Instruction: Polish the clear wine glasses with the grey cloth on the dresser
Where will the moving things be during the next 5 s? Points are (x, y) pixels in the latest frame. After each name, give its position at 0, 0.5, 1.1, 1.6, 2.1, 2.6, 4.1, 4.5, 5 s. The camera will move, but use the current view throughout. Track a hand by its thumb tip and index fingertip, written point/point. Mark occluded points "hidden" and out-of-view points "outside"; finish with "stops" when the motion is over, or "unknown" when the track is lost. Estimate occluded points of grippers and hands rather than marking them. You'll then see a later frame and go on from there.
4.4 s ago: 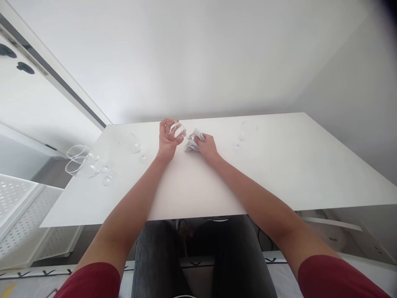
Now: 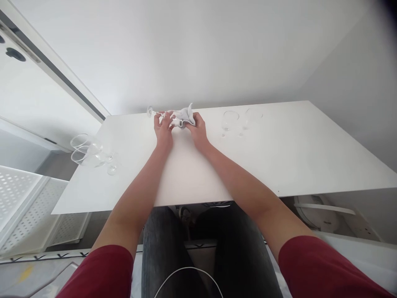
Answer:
grey cloth: (184, 118) (181, 125) (183, 124) (181, 131) (186, 125) (184, 123) (195, 113) (195, 106) (193, 116)
clear wine glass: (169, 117) (167, 117) (169, 119) (162, 118) (172, 116) (175, 117) (191, 123) (182, 111) (188, 113)
left hand: (169, 112)/(166, 114) (162, 111)/(162, 114) (159, 111)/(164, 115) (152, 112)/(157, 114) (172, 113)/(167, 113) (178, 116)/(172, 113) (188, 131)/(193, 131) (180, 120)/(185, 117) (186, 122)/(188, 125)
right hand: (186, 123)/(189, 121) (185, 118)/(184, 120) (184, 125)/(192, 116) (185, 124)/(188, 117) (187, 118)/(191, 113) (185, 117)/(196, 99) (209, 108)/(204, 107) (210, 112)/(207, 116) (206, 108)/(201, 112)

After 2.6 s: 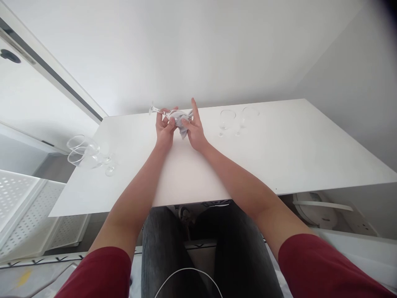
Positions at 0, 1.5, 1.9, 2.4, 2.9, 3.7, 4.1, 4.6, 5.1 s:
grey cloth: (182, 123) (192, 113) (193, 105) (191, 116) (192, 116) (187, 119) (184, 121) (179, 130) (175, 139)
clear wine glass: (172, 117) (188, 123) (179, 111) (185, 113) (190, 113) (190, 116) (182, 111) (171, 117) (166, 117)
left hand: (175, 116)/(169, 113) (186, 131)/(190, 131) (177, 120)/(182, 117) (183, 122)/(186, 124) (187, 126)/(183, 132) (191, 128)/(192, 133) (186, 128)/(178, 131) (167, 111)/(176, 114) (160, 110)/(170, 111)
right hand: (182, 117)/(193, 98) (206, 108)/(202, 107) (208, 111)/(204, 116) (204, 107)/(198, 111) (195, 109)/(193, 104) (195, 107)/(187, 117) (183, 117)/(183, 116) unknown

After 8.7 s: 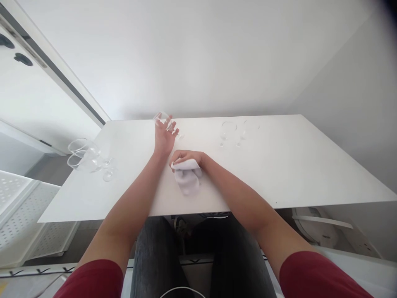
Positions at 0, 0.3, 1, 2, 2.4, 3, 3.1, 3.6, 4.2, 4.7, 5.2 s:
grey cloth: (187, 175) (193, 186) (188, 186) (189, 188) (188, 203) (190, 212) (189, 211) (187, 211) (190, 203) (170, 157) (175, 151)
clear wine glass: (164, 123) (185, 127) (194, 129) (208, 135) (227, 140) (250, 141) (252, 141) (257, 142) stops
left hand: (157, 119)/(162, 114) (186, 131)/(186, 120) (197, 143)/(195, 129) (204, 151)/(203, 151) (210, 160)/(216, 157) (224, 162)/(237, 157) (225, 162)/(239, 157) (229, 161)/(243, 155) (213, 150)/(206, 157) (76, 181)/(86, 185) (98, 166)/(84, 169)
right hand: (171, 166)/(178, 169) (187, 187)/(188, 186) (182, 185)/(183, 185) (181, 189)/(183, 186) (181, 205)/(181, 207) (188, 218)/(185, 217) (187, 214)/(185, 214) (178, 212)/(178, 213) (181, 202)/(182, 203) (172, 140)/(165, 141) (179, 139)/(173, 135)

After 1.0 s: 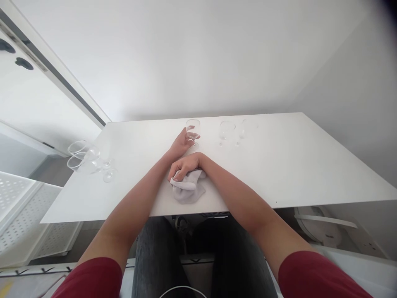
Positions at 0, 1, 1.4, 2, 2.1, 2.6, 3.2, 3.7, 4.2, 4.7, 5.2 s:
grey cloth: (187, 186) (188, 188) (187, 203) (188, 212) (188, 212) (185, 211) (189, 203) (170, 157) (175, 151) (181, 137) (182, 137)
clear wine glass: (193, 129) (207, 135) (226, 139) (250, 140) (252, 140) (257, 141) stops
clear wine glass: (86, 166) (86, 166) (86, 166) (86, 166) (86, 166) (86, 166) (86, 166) (86, 166) (87, 166) (151, 120) (167, 131)
left hand: (197, 143)/(195, 129) (204, 151)/(203, 151) (209, 160)/(216, 157) (223, 162)/(237, 157) (225, 162)/(239, 156) (229, 161)/(243, 155) (212, 150)/(205, 157) (77, 182)/(87, 185) (99, 167)/(85, 169) (148, 120)/(145, 112) (167, 128)/(169, 120)
right hand: (180, 186)/(182, 185) (180, 190)/(183, 186) (180, 206)/(180, 207) (187, 218)/(184, 217) (185, 215)/(184, 215) (177, 212)/(177, 214) (180, 202)/(181, 203) (171, 140)/(164, 142) (178, 139)/(172, 135) (186, 133)/(189, 121) (182, 134)/(187, 119)

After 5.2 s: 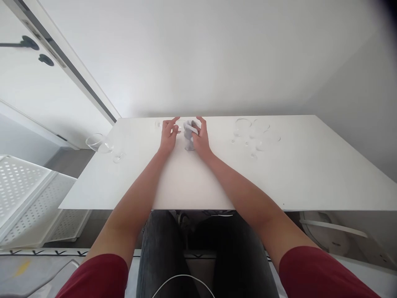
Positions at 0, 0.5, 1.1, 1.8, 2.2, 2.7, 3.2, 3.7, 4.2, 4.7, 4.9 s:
grey cloth: (190, 134) (189, 138) (188, 140) (193, 130) (198, 127) (202, 127) (200, 127) (192, 126) (195, 129) (189, 127) (193, 128)
clear wine glass: (176, 127) (179, 126) (179, 126) (188, 126) (192, 125) (193, 124) (174, 114) (192, 123) (194, 129) (194, 121) (201, 116)
left hand: (176, 124)/(179, 117) (179, 128)/(186, 123) (180, 130)/(187, 125) (186, 131)/(187, 119) (186, 129)/(183, 122) (186, 129)/(181, 122) (180, 125)/(178, 133) (190, 134)/(190, 144) (194, 141)/(190, 149) (191, 135)/(191, 137) (186, 130)/(187, 126)
right hand: (191, 131)/(196, 117) (188, 137)/(191, 115) (187, 139)/(186, 119) (188, 127)/(191, 119) (192, 124)/(199, 116) (197, 122)/(203, 115) (210, 119)/(207, 118) (194, 126)/(194, 124) (200, 121)/(195, 120) (185, 131)/(191, 121) (191, 124)/(192, 125)

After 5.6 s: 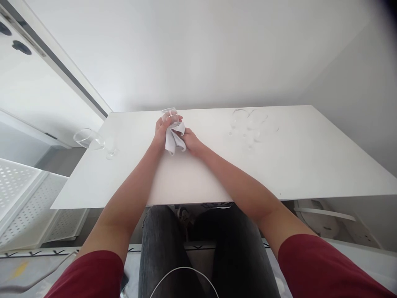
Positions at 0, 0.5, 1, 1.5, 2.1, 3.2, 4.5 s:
grey cloth: (175, 138) (185, 130) (188, 127) (179, 142) (183, 183) hidden (181, 187)
clear wine glass: (170, 117) (160, 114) (167, 118) (155, 112) (186, 126) (214, 131) (238, 132)
left hand: (168, 116)/(176, 115) (163, 117)/(163, 106) (174, 130)/(171, 111) (159, 113)/(153, 102) (191, 134)/(190, 116) (211, 150)/(205, 149) (220, 145)/(229, 139)
right hand: (171, 133)/(174, 136) (186, 119)/(183, 121) (184, 125)/(186, 128) (170, 139)/(171, 146) (183, 187)/(177, 197) unknown

